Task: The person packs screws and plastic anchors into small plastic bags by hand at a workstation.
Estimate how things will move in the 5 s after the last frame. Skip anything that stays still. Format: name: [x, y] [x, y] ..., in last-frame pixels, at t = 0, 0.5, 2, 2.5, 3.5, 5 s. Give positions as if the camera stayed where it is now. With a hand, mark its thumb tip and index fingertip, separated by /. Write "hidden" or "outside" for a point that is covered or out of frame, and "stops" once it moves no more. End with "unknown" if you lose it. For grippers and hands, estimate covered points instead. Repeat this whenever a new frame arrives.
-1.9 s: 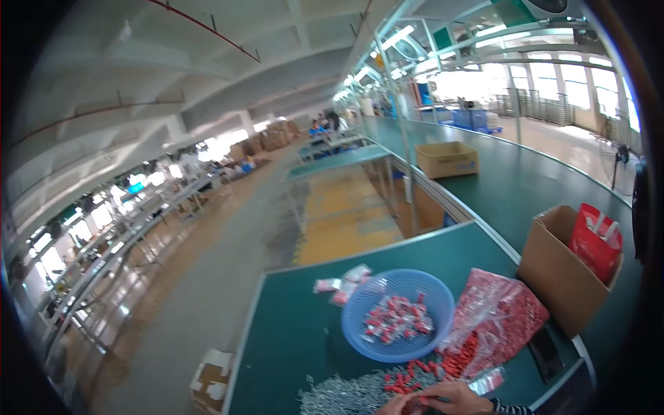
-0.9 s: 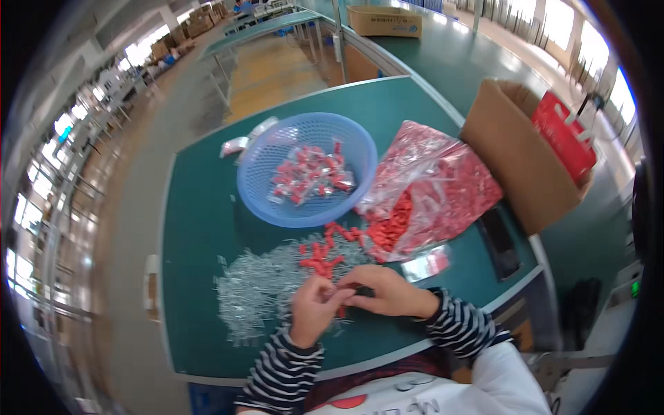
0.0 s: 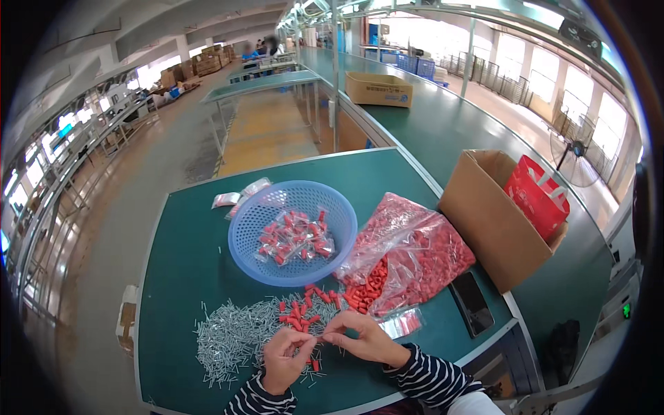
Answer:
right hand: [326, 339]/[323, 335] [326, 339]/[325, 336] [579, 365]/[579, 346] [592, 365]/[596, 347] [356, 368]/[359, 359] [320, 339]/[322, 336]

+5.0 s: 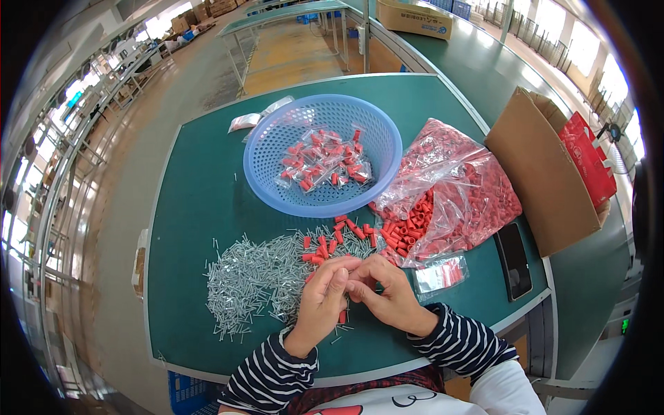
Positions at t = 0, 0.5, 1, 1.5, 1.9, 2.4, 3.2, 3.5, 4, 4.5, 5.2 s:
small clear zip bag: [345, 286] [348, 285] [353, 274] [351, 270] [345, 271] [346, 263] [346, 267] [344, 267] stops
left hand: [342, 273]/[353, 262] [338, 269]/[350, 259] [319, 263]/[332, 251] [343, 272]/[346, 262] [338, 271]/[342, 262] [339, 263]/[341, 250] [341, 268]/[341, 261] [341, 271]/[336, 268] [346, 279]/[335, 280] [341, 275]/[338, 272] [338, 275]/[334, 280]
right hand: [349, 287]/[353, 283] [358, 273]/[361, 270] [359, 271]/[358, 267] [358, 270]/[356, 266] [350, 264]/[345, 257] [351, 253]/[345, 250] [355, 260]/[349, 253] [354, 260]/[349, 249] [350, 276]/[349, 272] [353, 279]/[352, 272] [355, 286]/[347, 274]

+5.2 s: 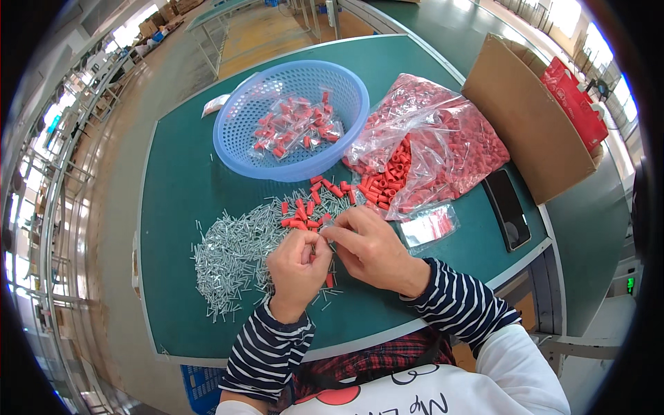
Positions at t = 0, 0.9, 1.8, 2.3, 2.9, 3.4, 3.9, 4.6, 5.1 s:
small clear zip bag: [325, 234] [337, 227] [339, 249] [334, 254] [324, 246] [328, 247] [326, 251] [332, 248] [325, 243]
pinch of small silver screws: hidden hidden hidden hidden hidden [356, 229] [334, 243] hidden hidden
red plastic anchor: [352, 197] [352, 197] [352, 197] [352, 197] [352, 197] [352, 197] [352, 197] [341, 199] [341, 211]
left hand: [320, 239]/[316, 244] [322, 240]/[322, 233] [345, 268]/[339, 231] [348, 262]/[337, 236] [339, 253]/[326, 228] [344, 255]/[332, 230] [347, 255]/[336, 231] [350, 253]/[338, 230] [346, 248]/[330, 225]
right hand: [339, 248]/[328, 235] [344, 238]/[352, 230] [357, 257]/[346, 250] [354, 259]/[342, 250] [363, 254]/[362, 245] [357, 235]/[358, 229] [344, 248]/[340, 238] [344, 204]/[339, 194] [335, 223]/[334, 207]

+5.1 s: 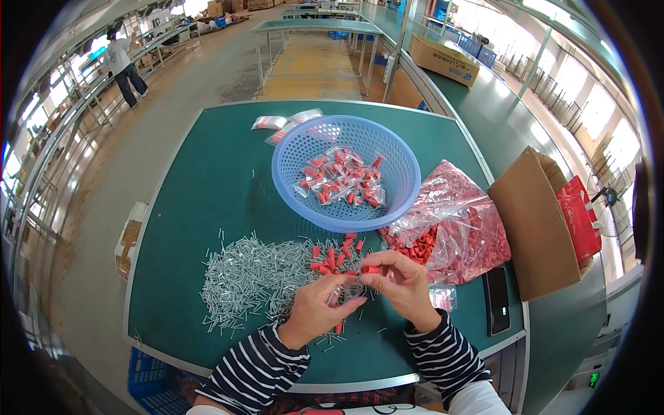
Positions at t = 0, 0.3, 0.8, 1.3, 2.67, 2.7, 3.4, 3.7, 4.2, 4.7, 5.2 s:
small clear zip bag: [345, 293] [342, 293] [351, 296] [349, 297] [363, 308] [362, 307] [368, 306] [391, 304] [364, 296] [358, 298] [353, 310]
small clear zip bag: hidden hidden hidden hidden [344, 311] [344, 310] [336, 306] [322, 289] [316, 295] [318, 307] [325, 306]
red plastic anchor: [370, 270] [369, 281] [356, 297] [353, 297] hidden hidden [363, 310] [384, 310] [358, 296] [353, 305] [349, 313]
left hand: [362, 302]/[355, 279] [360, 300]/[352, 277] [361, 305]/[356, 282] [359, 305]/[353, 284] [363, 310]/[362, 299] [361, 311]/[361, 300] [360, 304]/[356, 298] [349, 283]/[349, 279] [341, 290]/[344, 277] [349, 298]/[348, 289] [353, 299]/[350, 296]
right hand: [363, 279]/[365, 264] [362, 292]/[360, 275] [366, 301]/[358, 284] [368, 306]/[355, 292] [373, 307]/[371, 303] [372, 307]/[370, 303] [366, 301]/[370, 297] [401, 311]/[403, 309] [369, 291]/[370, 286] [362, 300]/[362, 292] [360, 306]/[365, 299]

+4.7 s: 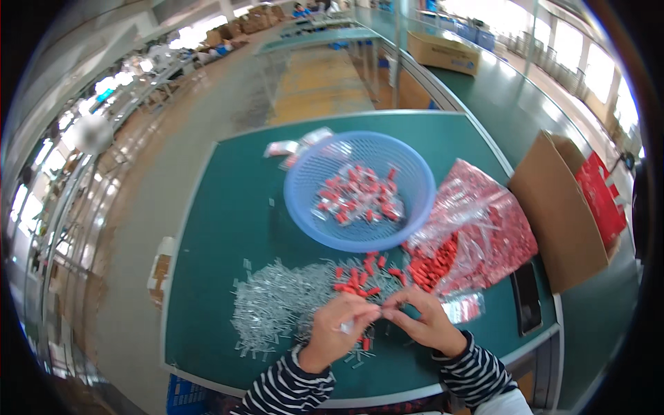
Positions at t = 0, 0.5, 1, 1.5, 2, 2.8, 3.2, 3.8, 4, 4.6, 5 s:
small clear zip bag: [345, 326] [352, 324] [358, 323] [360, 326] [362, 327] [361, 318] [369, 315] [380, 309] [382, 305] [377, 309] [375, 309]
red plastic anchor: [380, 321] [377, 329] hidden hidden hidden [391, 313] hidden hidden hidden hidden hidden
left hand: [376, 315]/[374, 307] [379, 315]/[377, 312] [381, 313]/[380, 305] [381, 315]/[378, 309] [381, 317]/[379, 310] [378, 309]/[376, 303] [372, 308]/[373, 278] [374, 309]/[383, 300] [373, 305]/[376, 293] [372, 316]/[368, 309] [379, 321]/[367, 320]
right hand: [388, 316]/[388, 308] [387, 321]/[392, 314] [394, 311]/[394, 306] [391, 317]/[393, 311] [389, 318]/[392, 312] [396, 299]/[394, 300] [385, 309]/[379, 298] [392, 306]/[395, 301] [394, 302]/[395, 297] [386, 310]/[383, 297] [387, 315]/[385, 300]

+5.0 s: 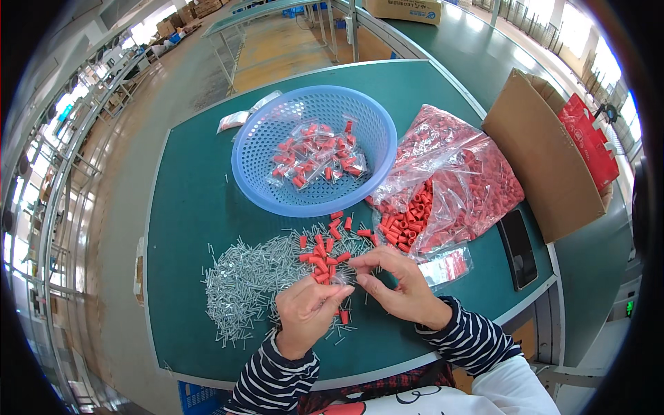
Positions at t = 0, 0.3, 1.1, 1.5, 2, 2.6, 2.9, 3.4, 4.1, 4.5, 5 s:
small clear zip bag: [345, 279] [348, 285] [346, 293] [341, 289] [347, 282] [349, 279] [348, 287] [321, 274] [332, 278] [342, 281] [345, 280]
left hand: [352, 292]/[338, 292] [353, 294]/[336, 298] [343, 290]/[339, 290] [337, 290]/[331, 294] [341, 297]/[339, 292] [353, 294]/[349, 266] [356, 301]/[351, 269] [334, 280]/[319, 259] [345, 284]/[332, 261] [355, 288]/[341, 266] [356, 289]/[345, 268]
right hand: [360, 284]/[354, 268] [360, 283]/[353, 274] [360, 294]/[362, 288] [358, 298]/[357, 290] [362, 299]/[353, 286] [370, 289]/[362, 281] [372, 297]/[358, 291] [362, 280]/[352, 272] [363, 275]/[367, 267] [363, 267]/[362, 263] [363, 268]/[355, 258]

